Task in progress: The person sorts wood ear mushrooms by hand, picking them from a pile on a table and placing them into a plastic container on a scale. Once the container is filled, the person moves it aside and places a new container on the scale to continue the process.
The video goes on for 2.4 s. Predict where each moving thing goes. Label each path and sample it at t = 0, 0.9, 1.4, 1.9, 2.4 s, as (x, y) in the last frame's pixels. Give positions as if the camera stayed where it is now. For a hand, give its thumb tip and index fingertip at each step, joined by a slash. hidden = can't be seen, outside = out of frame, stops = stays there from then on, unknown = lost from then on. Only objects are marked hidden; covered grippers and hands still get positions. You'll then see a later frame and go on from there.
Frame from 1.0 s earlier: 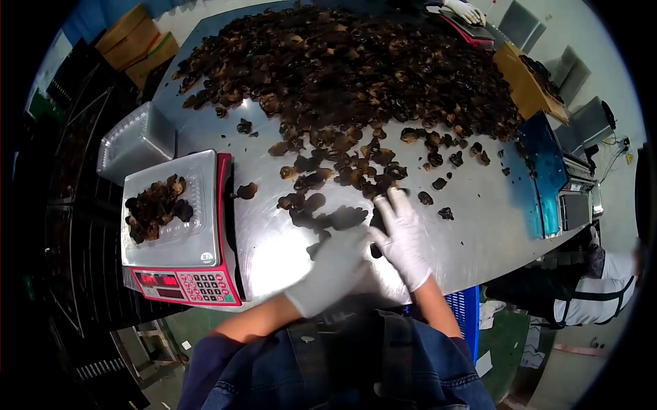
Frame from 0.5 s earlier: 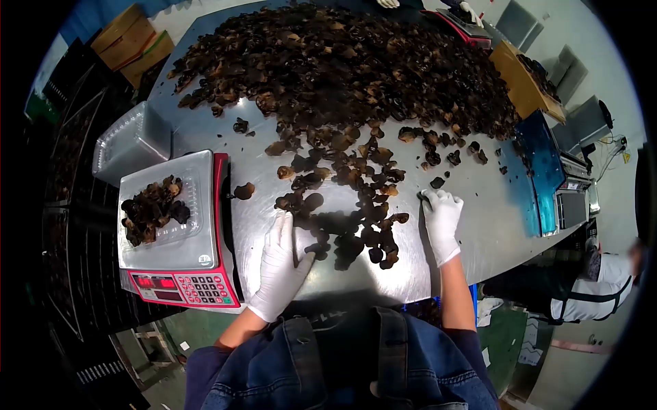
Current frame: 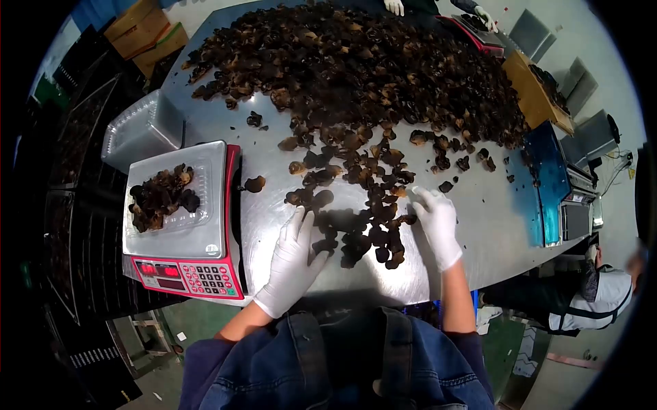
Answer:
left hand: (322, 254)/(307, 213) (310, 256)/(292, 220) (294, 200)/(291, 189) (402, 294)/(410, 279) (314, 234)/(293, 196)
right hand: (416, 207)/(417, 195) (408, 168)/(412, 164) (470, 293)/(472, 290) (466, 265)/(467, 259) (407, 218)/(409, 207)

